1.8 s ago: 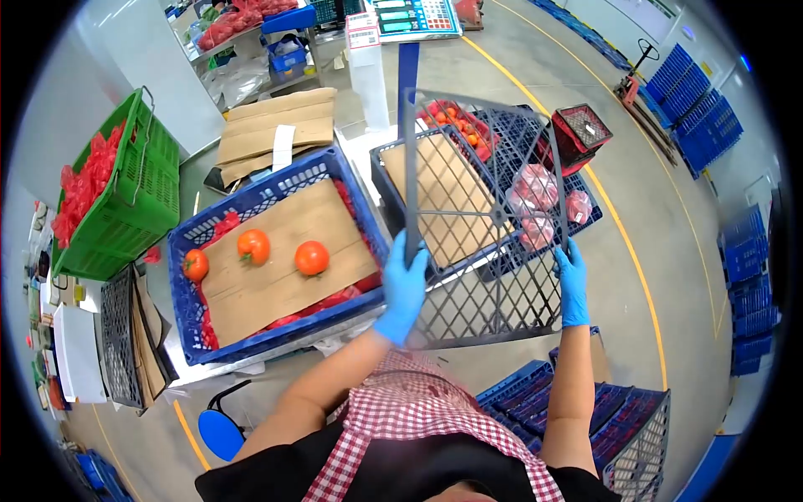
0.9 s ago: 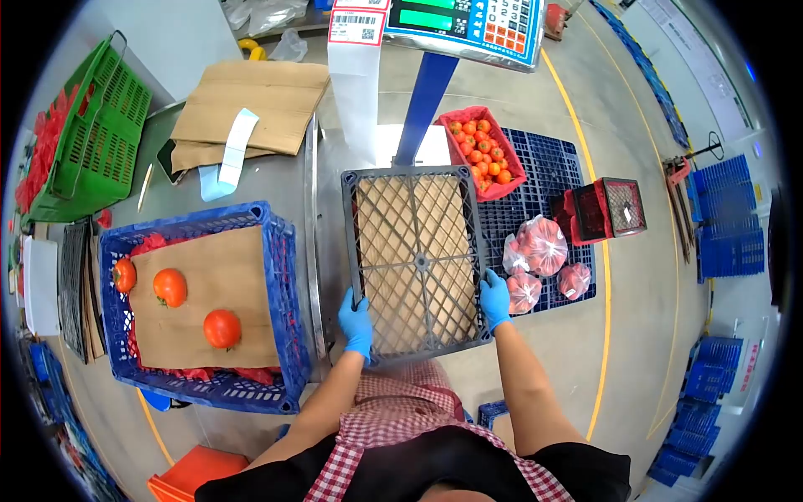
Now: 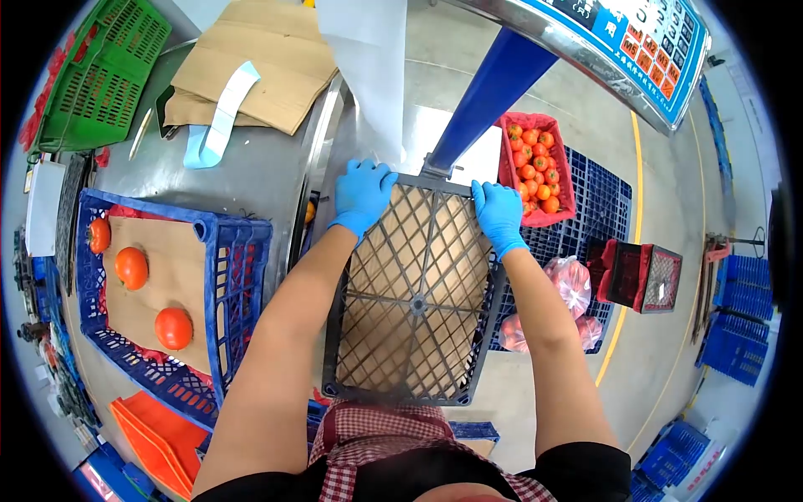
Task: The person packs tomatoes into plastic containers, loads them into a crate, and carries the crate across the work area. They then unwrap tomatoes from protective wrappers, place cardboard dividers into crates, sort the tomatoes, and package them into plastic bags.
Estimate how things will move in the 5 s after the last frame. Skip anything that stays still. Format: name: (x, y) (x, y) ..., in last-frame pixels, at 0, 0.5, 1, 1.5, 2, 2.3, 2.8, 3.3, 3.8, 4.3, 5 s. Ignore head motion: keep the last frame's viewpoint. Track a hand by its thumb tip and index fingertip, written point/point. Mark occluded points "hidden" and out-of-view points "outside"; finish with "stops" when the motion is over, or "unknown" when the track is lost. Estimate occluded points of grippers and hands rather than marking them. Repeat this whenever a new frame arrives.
dark gray lattice crate lid: (418, 305) (419, 303) (418, 305) (419, 305) (417, 307) (417, 308) (415, 317) (413, 323) (407, 348) (411, 332) (418, 310)
left hand: (394, 176)/(384, 174) (391, 175)/(380, 167) (343, 245)/(341, 241) (337, 305)/(328, 296) (330, 353)/(321, 338) (328, 358)/(330, 344) (323, 358)/(326, 364) (366, 392)/(371, 386) (376, 420)/(376, 399) (355, 398)/(365, 396) (359, 396)/(364, 392)
right hand: (476, 185)/(486, 196) (461, 177)/(467, 180) (495, 271)/(503, 263) (494, 327)/(488, 323) (480, 363)/(480, 352) (482, 360)/(472, 356) (481, 365)/(471, 369) (383, 389)/(391, 369) (325, 412)/(327, 395) (406, 385)/(421, 362) (506, 260)/(502, 264)

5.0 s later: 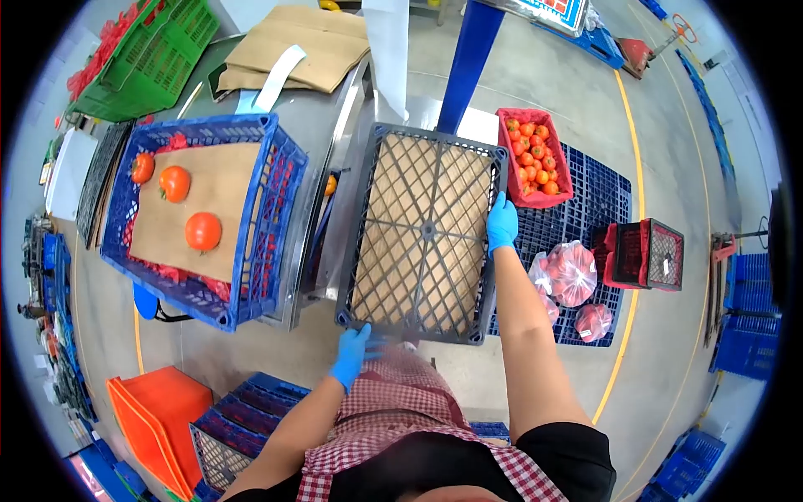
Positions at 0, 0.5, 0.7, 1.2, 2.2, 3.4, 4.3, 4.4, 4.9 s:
dark gray lattice crate lid: (428, 231) (428, 230) (423, 224) (423, 224) (423, 224) (439, 234) (426, 235) (420, 238) (426, 248)
long white label backing strip: (389, 53) (389, 53) (389, 53) (414, 31) (402, 30) (379, 46) stops
red-bordered barcode label: hidden hidden outside outside (505, 66) (418, 216) (407, 213) (403, 211) (411, 212)
left hand: (370, 324)/(375, 326) (367, 325)/(377, 338) (385, 333)/(377, 348) outside outside (452, 143)/(448, 121) (457, 141)/(430, 138) (453, 137)/(430, 138) (462, 150)/(442, 155)
right hand: (502, 193)/(501, 204) (505, 167)/(505, 179) (507, 168)/(516, 168) (421, 7)/outside (513, 62)/(508, 72) (438, 331)/(426, 328) (439, 325)/(426, 322) (429, 322)/(413, 324) (448, 326)/(422, 326)

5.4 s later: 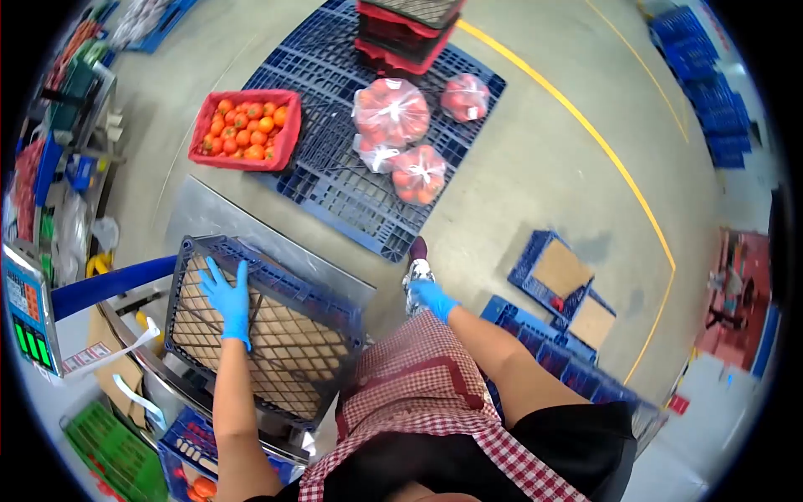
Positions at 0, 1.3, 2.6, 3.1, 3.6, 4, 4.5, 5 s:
dark gray lattice crate lid: (257, 336) (242, 306) (231, 304) (232, 308) (234, 312) (241, 326) (251, 340) (262, 340)
dark crate of cardboard-covered tomatoes: (267, 324) (268, 290) (256, 289) (258, 291) (260, 294) (255, 308) (254, 332) (266, 329)
red-bordered barcode label: hidden (230, 342) (230, 338) (230, 339) (230, 340) (232, 353) (244, 346) (247, 345)
medium clear bag of tomatoes: (419, 174) (455, 79) hidden (419, 76) stops
large clear bag of tomatoes: (391, 113) (391, 113) (348, 79) (333, 83) stops
small clear bag of tomatoes: (375, 153) (375, 153) (375, 153) (376, 152) (391, 121) (377, 121) stops
right hand: (409, 287)/(406, 291) (478, 81)/(474, 85) (350, 50)/(346, 56) (367, 138)/(377, 140) (386, 89)/(388, 94) (380, 150)/(385, 154) (340, 389)/(336, 380) (331, 367)/(331, 362)

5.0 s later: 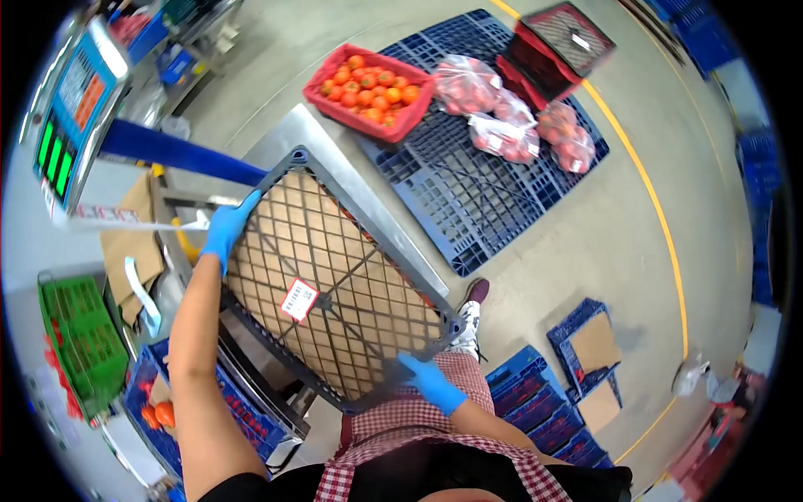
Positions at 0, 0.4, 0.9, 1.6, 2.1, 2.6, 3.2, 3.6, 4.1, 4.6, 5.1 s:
dark gray lattice crate lid: (325, 301) (391, 302) (415, 283) (419, 271) (427, 224) stops
dark crate of cardboard-covered tomatoes: (333, 291) (388, 287) (420, 274) (422, 272) (428, 220) stops
red-bordered barcode label: (300, 300) (358, 305) (384, 285) (392, 272) (405, 245) stops
brown cardboard liner sheet: (595, 343) (595, 343) (595, 343) (595, 343) (595, 343) (595, 343) (595, 343) (595, 343) (595, 343) (595, 343) (557, 349)
left hand: (257, 195)/(246, 214) (248, 212)/(259, 227) (294, 198)/(306, 207) (326, 214)/(314, 215) (248, 455)/(260, 449) (188, 468)/(196, 459) (291, 445)/(297, 438) (534, 454)/(532, 447) (580, 392)/(583, 369) (570, 360)/(578, 340) (572, 357)/(578, 340)
right hand: (404, 355)/(399, 350) (489, 365)/(472, 359) (493, 352)/(484, 343) (483, 307)/(482, 321) (369, 410)/(375, 415) (375, 439)/(384, 440) (453, 452)/(455, 448) (543, 439)/(538, 438) (554, 422)/(544, 420) (577, 351)/(567, 342) (562, 353)/(559, 350)

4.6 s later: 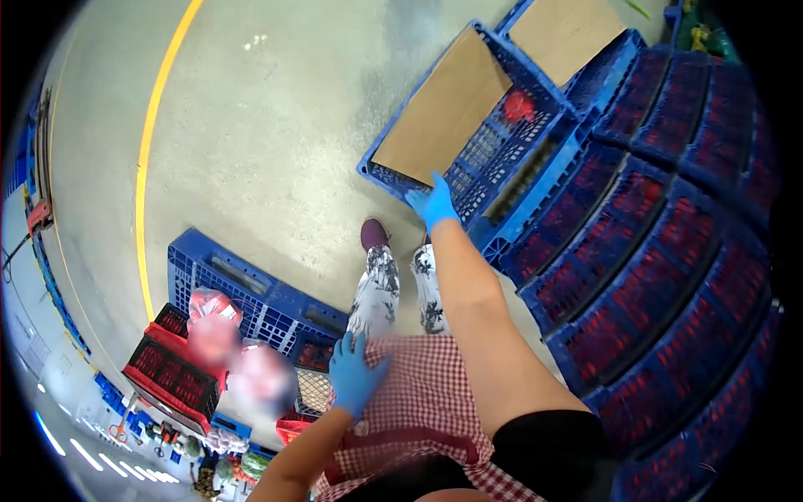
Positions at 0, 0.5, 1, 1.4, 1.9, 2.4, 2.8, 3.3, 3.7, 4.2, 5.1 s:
blue plastic crate: (464, 125) (464, 125) (464, 125) (464, 125) (462, 128) (341, 265) (255, 366) outside outside (372, 484) (379, 490)
brown cardboard liner sheet: (442, 107) (461, 122) (453, 122) (456, 119) (452, 122) (316, 285) (251, 404) outside outside (379, 490) (384, 493)
left hand: (387, 360)/(360, 334) (387, 346)/(365, 323) (382, 346)/(363, 323) (381, 347)/(363, 326) (386, 357)/(368, 335) (348, 398)/(352, 387) outside/(391, 496) outside outside (436, 492)/(432, 489) (430, 491)/(427, 490)
right hand: (433, 170)/(423, 178) (442, 188)/(441, 182) (423, 178)/(423, 173) (419, 174)/(417, 179) (476, 199)/(486, 185) (452, 336)/(451, 332) (367, 448)/(362, 438) outside outside outside outside

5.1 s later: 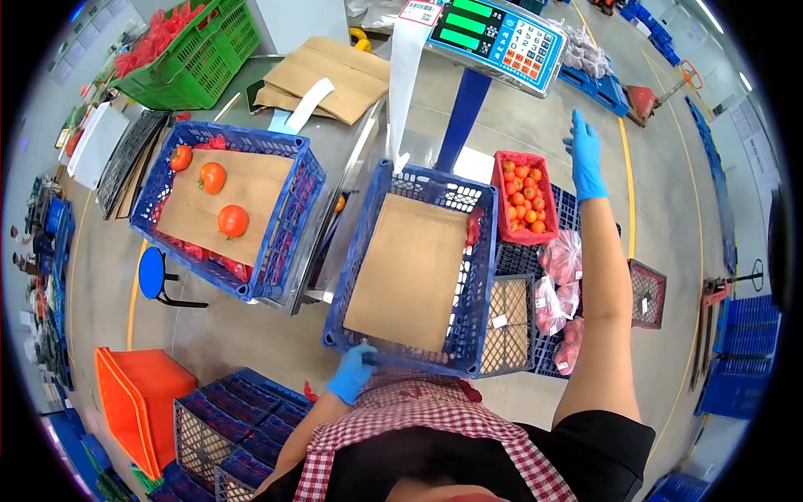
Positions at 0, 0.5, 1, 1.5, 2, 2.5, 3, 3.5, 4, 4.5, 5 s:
blue plastic crate: (414, 267) (411, 255) (402, 248) stops
brown cardboard liner sheet: (408, 272) (405, 256) (405, 248) (405, 248) (405, 248) (405, 248) (405, 248) (405, 248) (405, 248) (405, 248) hidden
red tomato with green stem: (211, 178) (211, 178) (211, 178) (211, 178) (211, 178) (213, 172) (174, 196) (305, 229) (319, 231) (220, 211) (225, 219)
red tomato with green stem: (232, 221) (232, 221) (232, 221) (232, 221) (232, 221) (224, 221) (223, 200) (341, 238) (351, 228) (240, 195) (227, 189)
left hand: (371, 353)/(374, 350) (365, 333)/(365, 328) (304, 381)/(309, 379) (315, 398)/(318, 400) (169, 300)/(154, 288) (214, 185)/(214, 156) (147, 193)/(184, 174) (236, 213)/(248, 168) (206, 193)/(216, 181) (176, 211)/(185, 194) (215, 276)/(220, 273)
right hand: (574, 111)/(569, 121) (583, 146)/(579, 152) (546, 52)/(552, 62) (541, 51)/(545, 60) (360, 178)/(354, 167) (217, 234)/(213, 206) (218, 195)/(223, 182) (356, 251)/(323, 210) (368, 228)/(334, 200) (234, 194)/(235, 198) (224, 224)/(233, 221)

